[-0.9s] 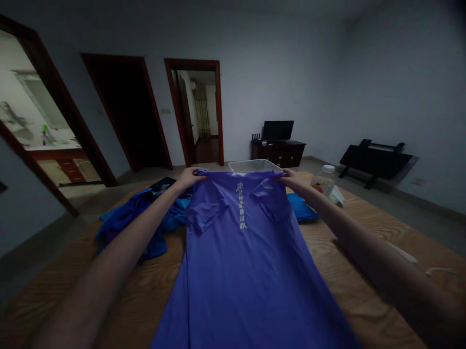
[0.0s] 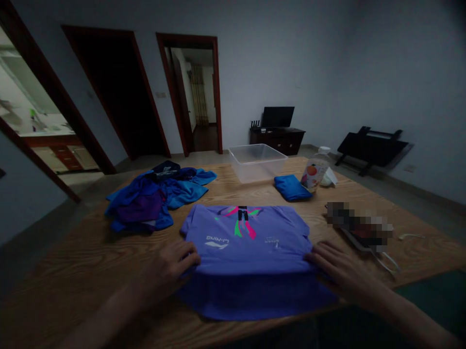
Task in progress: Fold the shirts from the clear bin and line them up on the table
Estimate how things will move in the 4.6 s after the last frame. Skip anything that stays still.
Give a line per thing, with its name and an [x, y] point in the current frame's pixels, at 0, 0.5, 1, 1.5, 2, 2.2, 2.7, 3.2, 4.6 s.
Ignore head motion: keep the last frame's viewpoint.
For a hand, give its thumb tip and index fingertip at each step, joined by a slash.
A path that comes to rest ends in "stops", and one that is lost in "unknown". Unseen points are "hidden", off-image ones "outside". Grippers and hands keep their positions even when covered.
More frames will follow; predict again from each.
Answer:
purple printed T-shirt: [249, 260] [246, 265] [247, 262] [241, 244] [242, 242] [241, 239] [247, 254] [246, 255] [227, 274]
left hand: [186, 266]/[199, 265] [183, 312]/[192, 300] [210, 213]/[208, 208] [198, 203]/[198, 204] [197, 200]/[198, 199] [191, 203]/[193, 200] [168, 268]/[183, 267] [207, 260]/[212, 238] [184, 290]/[190, 276]
right hand: [315, 267]/[303, 261] [322, 307]/[305, 290] [289, 215]/[278, 206] [281, 197]/[278, 195] [274, 200]/[276, 201] [283, 194]/[283, 198] [322, 253]/[305, 247] [281, 259]/[270, 236] [277, 209]/[281, 207]

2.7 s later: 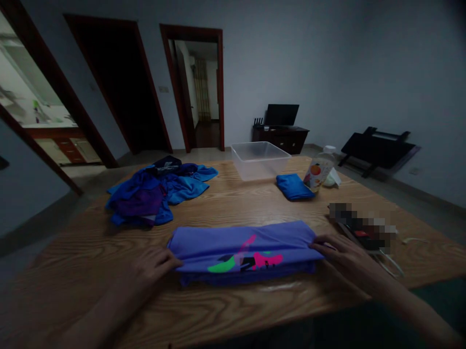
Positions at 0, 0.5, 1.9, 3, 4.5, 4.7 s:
purple printed T-shirt: [246, 252] [246, 252] [225, 271] [223, 253] [223, 264] [223, 262]
left hand: [167, 263]/[182, 262] [206, 256]/[212, 235] [182, 285]/[189, 271] [169, 261]/[185, 251] unknown
right hand: [323, 254]/[305, 247] [281, 258]/[271, 235] [278, 208]/[282, 206] [206, 288]/[185, 275] [245, 250]/[268, 214] [245, 236]/[268, 203]

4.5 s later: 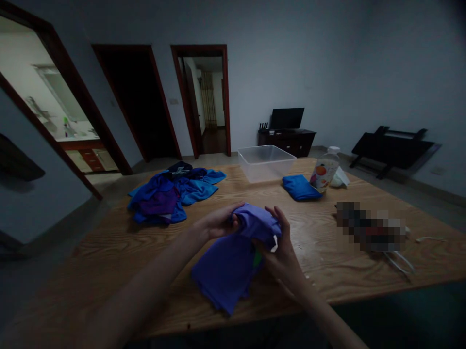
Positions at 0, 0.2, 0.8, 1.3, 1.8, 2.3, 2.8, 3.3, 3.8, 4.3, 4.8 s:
purple printed T-shirt: [234, 254] [235, 252] [235, 259] [232, 267] [234, 269] [236, 258] [235, 267] [235, 268] [244, 259] [232, 266] [247, 263]
right hand: [254, 243]/[275, 210] [254, 231]/[274, 200] [241, 280]/[235, 268] [257, 236]/[251, 228] [256, 235]/[253, 235] [258, 241]/[251, 236] [272, 250]/[267, 248] [260, 247]/[262, 244] [260, 227]/[262, 227] [221, 289]/[216, 288] [264, 234]/[265, 238]

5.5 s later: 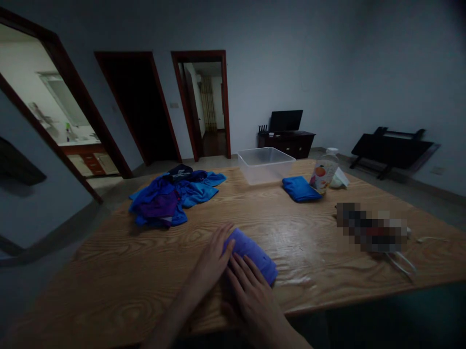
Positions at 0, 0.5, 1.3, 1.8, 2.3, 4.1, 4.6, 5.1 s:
purple printed T-shirt: [251, 257] [247, 264] [273, 199] [277, 190] stops
blue Dalian T-shirt: [199, 191] [199, 191] [199, 191] [199, 191] [199, 191] [210, 223] [211, 230] [210, 242]
bunch of blue and dark purple shirts: [158, 202] [158, 202] [158, 202] [158, 202] [160, 198] hidden hidden [201, 199]
left hand: [233, 239]/[233, 226] [250, 242]/[244, 231] [284, 209]/[285, 198] [289, 199]/[282, 185] [166, 208]/[162, 195] unknown
right hand: [228, 297]/[223, 267] [254, 303]/[246, 267] unknown

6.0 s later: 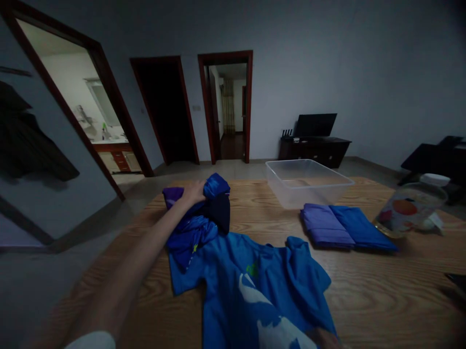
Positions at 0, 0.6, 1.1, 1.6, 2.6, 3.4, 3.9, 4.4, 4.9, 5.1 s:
blue Dalian T-shirt: [253, 309] [264, 313] [266, 332] outside [264, 304] [264, 307] [252, 294] [247, 298] [246, 294] [245, 288]
bunch of blue and dark purple shirts: [198, 213] [193, 209] [183, 199] stops
left hand: [209, 193]/[207, 180] [196, 212]/[203, 191] [213, 241]/[217, 227] [197, 249]/[196, 246] [211, 217]/[208, 212] [128, 198]/[137, 193] unknown

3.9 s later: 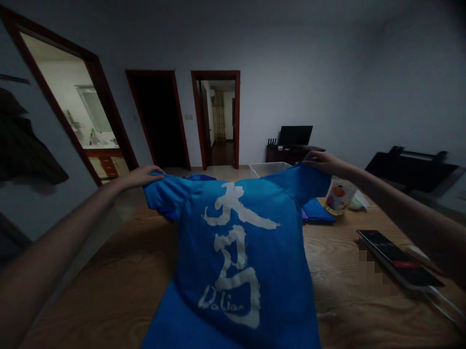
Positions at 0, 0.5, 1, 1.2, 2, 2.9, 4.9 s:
blue Dalian T-shirt: [237, 257] [234, 268] [233, 265] [232, 261] [229, 269] [227, 267] [221, 258]

